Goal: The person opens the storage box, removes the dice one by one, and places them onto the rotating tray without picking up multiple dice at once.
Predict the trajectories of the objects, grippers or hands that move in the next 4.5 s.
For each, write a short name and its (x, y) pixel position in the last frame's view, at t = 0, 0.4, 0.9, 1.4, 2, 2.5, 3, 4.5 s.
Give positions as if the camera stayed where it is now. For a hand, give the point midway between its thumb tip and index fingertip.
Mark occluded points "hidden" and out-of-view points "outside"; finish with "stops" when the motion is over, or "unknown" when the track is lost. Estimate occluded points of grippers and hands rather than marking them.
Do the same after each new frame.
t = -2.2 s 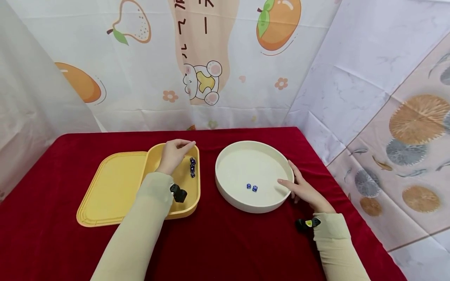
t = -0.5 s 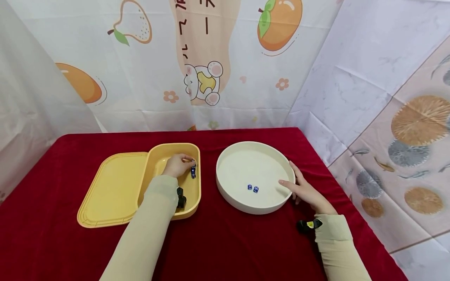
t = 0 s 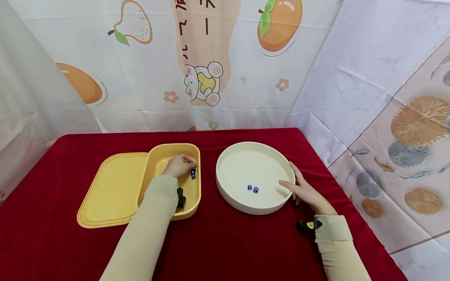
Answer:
blue die: hidden hidden hidden hidden (194, 144) (203, 139) (216, 140) (246, 171)
left hand: (191, 164) (190, 165) (190, 164) (189, 157) (194, 145) (203, 140) (217, 141) (248, 174)

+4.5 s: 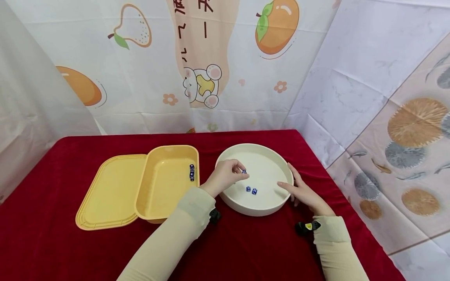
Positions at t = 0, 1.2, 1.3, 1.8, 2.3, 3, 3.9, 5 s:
blue die: (244, 172) (249, 181) stops
left hand: (246, 175) (250, 184) (250, 184) (249, 184) (249, 182) (254, 168) (223, 141) (195, 153)

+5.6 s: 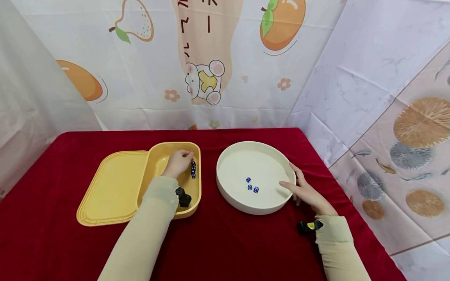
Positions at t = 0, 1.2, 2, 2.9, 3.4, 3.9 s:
blue die: (193, 163) (195, 164) (193, 162) hidden hidden (207, 141)
left hand: (190, 154) (192, 166) (189, 163) (188, 139) (196, 136) (209, 142)

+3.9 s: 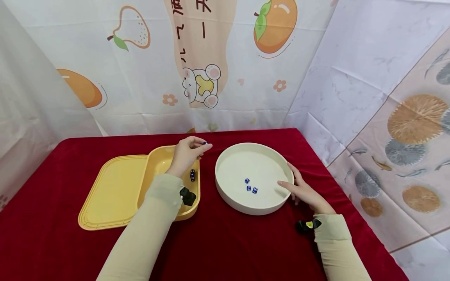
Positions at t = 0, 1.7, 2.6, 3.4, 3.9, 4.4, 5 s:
blue die: (205, 144) (241, 164) (252, 172) (254, 181) stops
left hand: (206, 144) (242, 166) (253, 175) (255, 184) (253, 185) (254, 182) (256, 169)

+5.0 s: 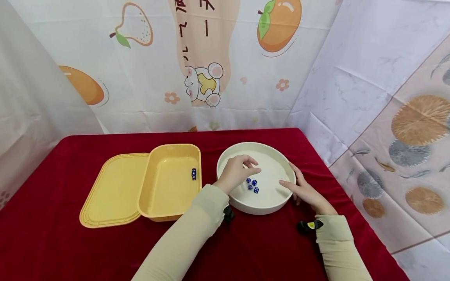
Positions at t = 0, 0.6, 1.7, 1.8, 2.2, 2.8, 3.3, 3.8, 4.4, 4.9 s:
left hand: (258, 169) (254, 146) (196, 147) (193, 150) (189, 157) (189, 165) (191, 169) stops

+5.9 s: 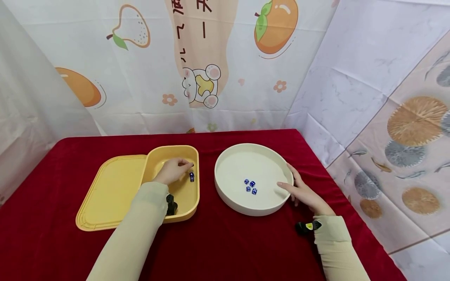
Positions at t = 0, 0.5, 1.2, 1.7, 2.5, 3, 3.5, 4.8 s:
blue die: (192, 164) (190, 159) (187, 151) (192, 146) (210, 146) (222, 146) (236, 152) (248, 171)
left hand: (189, 166) (189, 161) (186, 152) (191, 147) (207, 147) (223, 149) (236, 155) (249, 173)

